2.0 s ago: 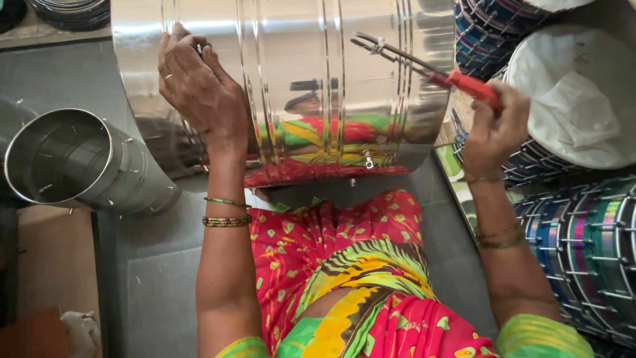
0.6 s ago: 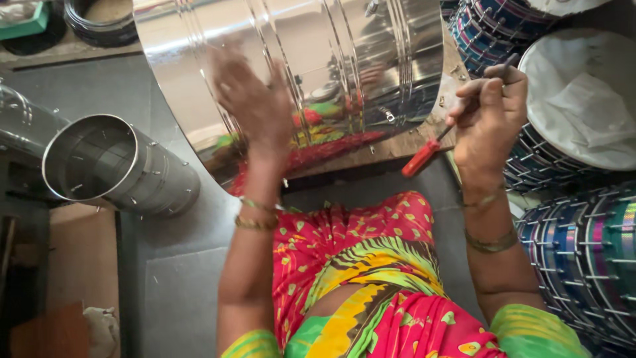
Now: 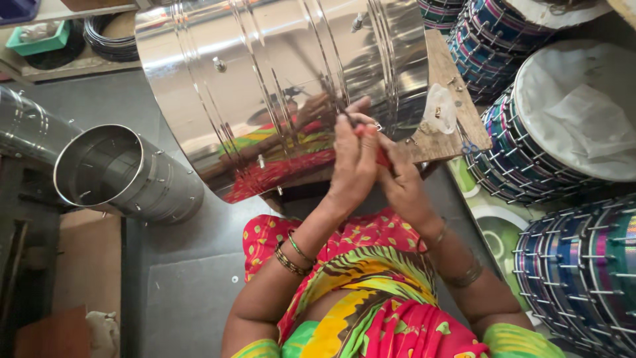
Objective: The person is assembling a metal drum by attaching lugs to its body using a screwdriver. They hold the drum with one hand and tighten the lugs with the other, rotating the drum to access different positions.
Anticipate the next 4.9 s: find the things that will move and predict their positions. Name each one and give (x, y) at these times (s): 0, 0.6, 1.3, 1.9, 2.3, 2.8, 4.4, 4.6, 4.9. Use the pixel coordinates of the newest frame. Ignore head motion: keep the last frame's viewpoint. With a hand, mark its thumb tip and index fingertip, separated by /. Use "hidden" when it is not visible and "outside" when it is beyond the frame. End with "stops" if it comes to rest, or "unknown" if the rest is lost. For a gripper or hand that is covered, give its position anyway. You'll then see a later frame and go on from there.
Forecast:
shiny steel drum shell with lugs: (285, 85) (281, 77) (279, 79) (276, 83) (272, 85) (268, 74) (274, 75) (274, 80) (277, 82)
red-handled screwdriver: (360, 129) (401, 79) (413, 38) (402, 66) (360, 84) (321, 61) hidden (383, 27) (387, 30)
left hand: (374, 127)/(368, 107) (226, 52)/(222, 43) (219, 54)/(204, 57) (211, 57)/(198, 64) (211, 57)/(199, 64) (220, 59)/(205, 62) (212, 74)/(199, 73) stops
right hand: (376, 157)/(377, 125) (416, 115)/(420, 96) (440, 59)/(442, 39) (430, 95)/(437, 76) (353, 148)/(335, 143) (270, 124)/(254, 111) unknown

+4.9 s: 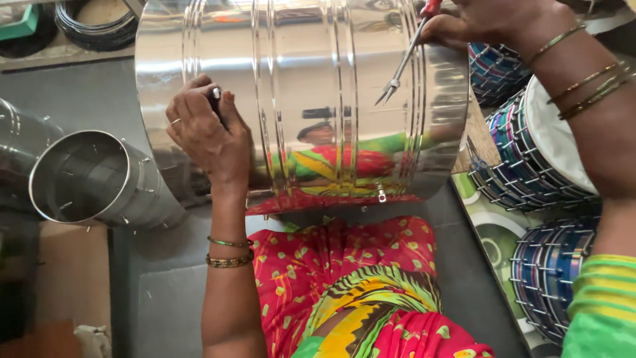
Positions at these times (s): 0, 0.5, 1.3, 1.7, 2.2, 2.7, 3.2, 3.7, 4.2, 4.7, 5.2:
shiny steel drum shell with lugs: (301, 101) (302, 103) (292, 107) (301, 107) (291, 114) (291, 112) (300, 115) (300, 110) (298, 122) (307, 158) (302, 150)
red-handled screwdriver: (413, 44) (428, 53) (445, 86) (443, 84) (433, 90) (434, 90) (536, 88) (483, 53) (479, 101) (548, 130) (507, 118)
left hand: (229, 91)/(213, 91) (228, 95)/(213, 96) (227, 87)/(215, 89) (236, 81)/(209, 84) (194, 138)/(168, 161) (196, 142)/(171, 167) (199, 143)/(179, 169) (157, 64)/(142, 85) (145, 124)/(144, 148) (158, 248)/(170, 255) (174, 246)/(184, 247)
right hand: (419, 38)/(434, 16) (441, 56)/(468, 29) (455, 99)/(494, 91) (454, 91)/(487, 92) (456, 98)/(485, 106) (450, 101)/(477, 110) (516, 102)/(544, 104) (470, 48)/(468, 54) (460, 88)/(459, 101) (487, 154)/(486, 172) (469, 132)/(469, 155)

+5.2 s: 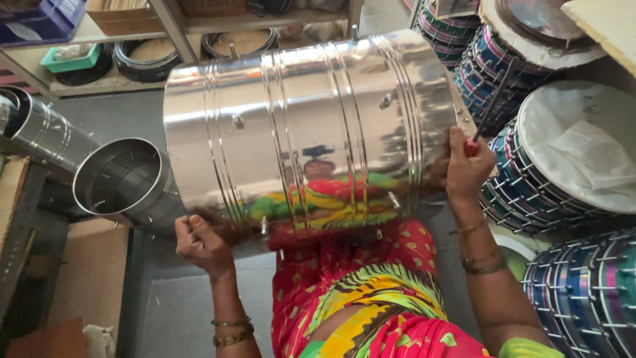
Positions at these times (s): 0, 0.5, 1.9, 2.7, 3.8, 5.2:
shiny steel drum shell with lugs: (310, 139) (305, 131) (297, 142) (294, 135) (296, 137) (300, 136)
red-handled screwdriver: (487, 117) (478, 104) (450, 105) (398, 127) (405, 94) (374, 85)
left hand: (195, 216)/(202, 221) (200, 214)/(206, 233) (195, 223)/(204, 237) (196, 217)/(204, 234) (199, 222)/(207, 241) (203, 223)/(209, 244)
right hand: (455, 130)/(457, 152) (465, 124)/(478, 132) (494, 109)/(490, 102) (425, 158)/(429, 157) (418, 44)/(422, 54) (384, 45)/(387, 64)

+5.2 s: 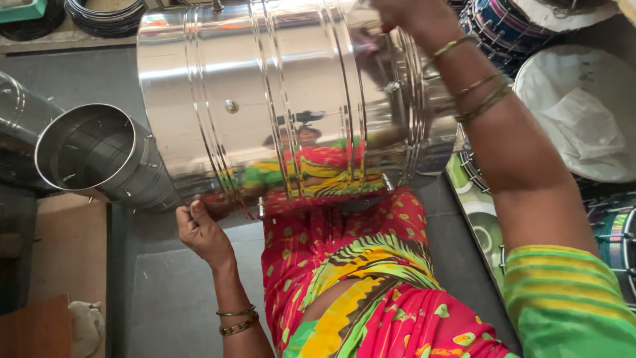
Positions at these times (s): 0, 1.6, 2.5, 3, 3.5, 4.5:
red-handled screwdriver: (376, 48) (376, 54) (400, 115) (396, 78) (393, 84) (385, 97)
right hand: (388, 1)/(391, 23) outside (402, 178)/(396, 175) (297, 71)/(293, 58) unknown

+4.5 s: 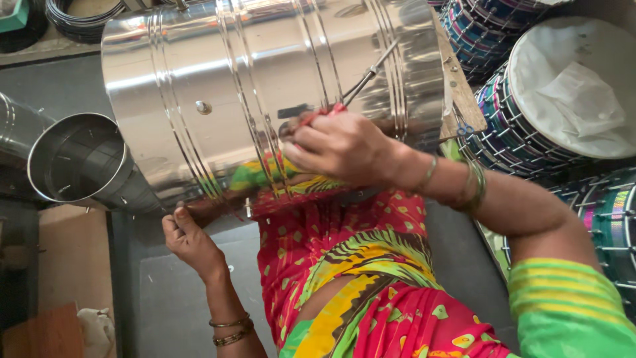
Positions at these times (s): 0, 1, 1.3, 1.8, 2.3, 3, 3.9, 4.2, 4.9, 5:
red-handled screwdriver: (356, 92) (397, 55) (399, 85) (373, 117) (353, 83) (355, 57) (378, 62) (391, 74) (398, 99) (395, 99)
left hand: (177, 208)/(189, 227) (173, 213)/(189, 228) (169, 208)/(184, 225) (173, 209)/(186, 225) (175, 209)/(186, 231) (174, 220)/(190, 230) stops
right hand: (302, 148)/(292, 144) outside/(441, 1) (447, 93)/(450, 86) (374, 182)/(373, 167) (281, 140)/(298, 129) outside/(332, 12) (381, 69)/(381, 18) (396, 72)/(422, 29) (399, 104)/(439, 90) (397, 104)/(443, 90)

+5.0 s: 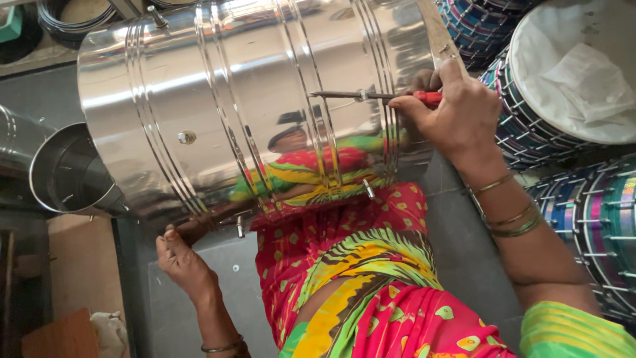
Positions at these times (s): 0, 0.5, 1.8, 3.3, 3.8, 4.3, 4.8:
shiny steel drum shell with lugs: (260, 111) (269, 112) (278, 142) (252, 120) (252, 114) stops
red-handled screwdriver: (388, 96) (410, 86) (529, 88) (468, 81) (426, 65) (386, 70) (362, 100)
left hand: (168, 230)/(186, 235) (172, 224)/(188, 238) (112, 234)/(133, 238) (157, 224)/(171, 238) (157, 222)/(172, 233) (158, 223)/(173, 234) (161, 219)/(176, 228)
right hand: (390, 101)/(437, 85) (424, 102)/(466, 84) (468, 117)/(469, 129) (476, 109)/(476, 92) (466, 77)/(460, 65) (417, 79)/(435, 62) (362, 176)/(352, 175)

